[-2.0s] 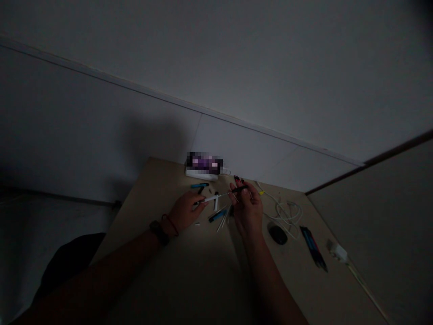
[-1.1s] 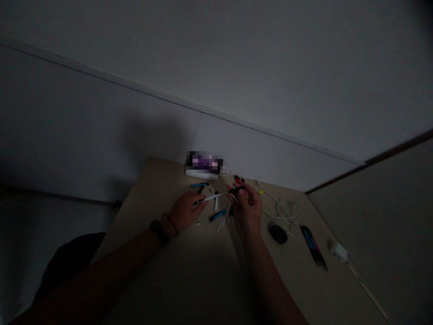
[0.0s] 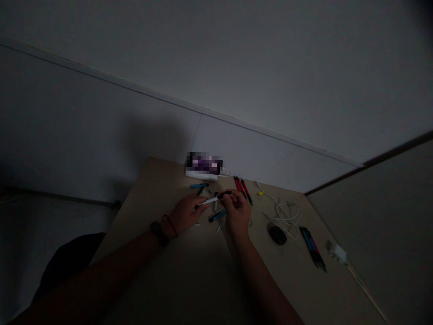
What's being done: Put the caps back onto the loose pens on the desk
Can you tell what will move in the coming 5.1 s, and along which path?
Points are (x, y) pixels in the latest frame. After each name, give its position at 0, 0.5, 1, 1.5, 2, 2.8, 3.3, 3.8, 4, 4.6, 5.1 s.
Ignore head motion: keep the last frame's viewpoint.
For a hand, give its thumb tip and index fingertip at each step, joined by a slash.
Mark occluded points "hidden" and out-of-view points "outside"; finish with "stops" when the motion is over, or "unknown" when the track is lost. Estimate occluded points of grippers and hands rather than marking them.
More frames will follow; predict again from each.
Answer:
white pen with black end: (208, 201) (210, 204) (211, 199) (211, 200) (211, 201) (210, 203) (211, 205) (213, 211) (212, 211) (226, 207) (211, 221)
black pen cap: (224, 194) (225, 195) (226, 191) (227, 192) (226, 193) (226, 195) (224, 195) (222, 196) (222, 196) (238, 195) hidden
left hand: (209, 206)/(211, 206) (212, 208)/(213, 211) (211, 205)/(209, 208) (212, 205)/(209, 208) (211, 206)/(209, 209) (210, 207)/(209, 209) (211, 212)/(210, 203) (208, 222)/(207, 209) (207, 221)/(207, 210) (218, 222)/(215, 218) (184, 250)/(187, 245)
right hand: (224, 196)/(227, 192) (225, 195)/(224, 190) (233, 194)/(223, 184) (229, 196)/(222, 188) (229, 196)/(221, 190) (224, 197)/(216, 192) (221, 196)/(214, 195) (221, 198)/(213, 195) (221, 199)/(213, 194) (243, 191)/(225, 186) (214, 203)/(203, 206)

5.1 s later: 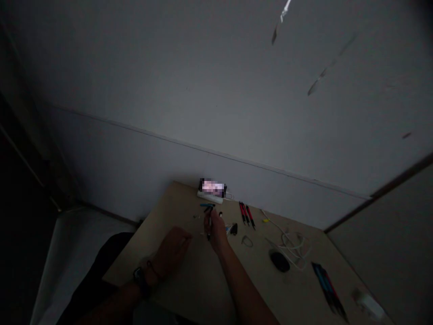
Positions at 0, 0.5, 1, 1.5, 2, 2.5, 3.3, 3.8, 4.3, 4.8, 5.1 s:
white pen with black end: (210, 226) (203, 237) (195, 231) (195, 226) (194, 227) (196, 230) (198, 235) (199, 235) (198, 235) (196, 231) (195, 230)
left hand: (189, 239)/(192, 239) (182, 231)/(183, 232) (193, 223)/(193, 222) (194, 217)/(194, 215) (194, 218)/(194, 220) (194, 216)/(194, 217) (194, 216)/(194, 220) (195, 218)/(193, 219) (195, 219)/(193, 218) (196, 220)/(194, 223) (195, 221)/(195, 223)
right hand: (213, 211)/(207, 216) (200, 221)/(195, 225) (192, 228)/(195, 227) (191, 227)/(195, 229) (192, 226)/(194, 232) stops

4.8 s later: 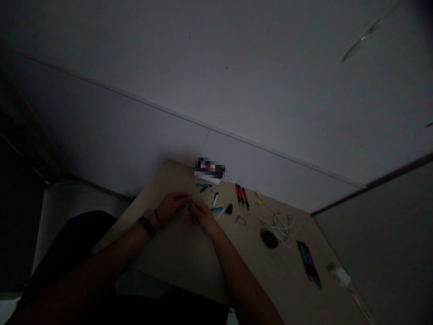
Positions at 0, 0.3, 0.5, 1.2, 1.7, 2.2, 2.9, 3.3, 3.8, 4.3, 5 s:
white pen with black end: (191, 209) (191, 209) (191, 209) (194, 211) (194, 213) (194, 212) (192, 212) (191, 212) (176, 205) (177, 207) hidden
left hand: (192, 199)/(190, 203) (191, 200)/(191, 202) (191, 200)/(191, 201) (192, 198)/(193, 198) (193, 200)/(194, 201) (193, 200)/(193, 200) (191, 197)/(191, 199) (192, 198)/(192, 201) (182, 187)/(186, 192) (183, 188)/(189, 194) (192, 192)/(191, 202)
right hand: (191, 204)/(188, 212) (192, 205)/(188, 211) (191, 204)/(187, 209) (193, 201)/(188, 210) (193, 201)/(187, 210) (192, 201)/(187, 210) (189, 203)/(187, 210) (190, 203)/(187, 213) (196, 201)/(195, 204) (188, 207)/(187, 198) (191, 208)/(184, 203)

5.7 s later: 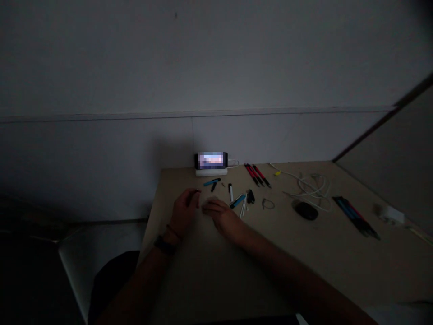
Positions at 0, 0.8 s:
left hand: (199, 195)/(201, 195) (263, 296)/(270, 293)

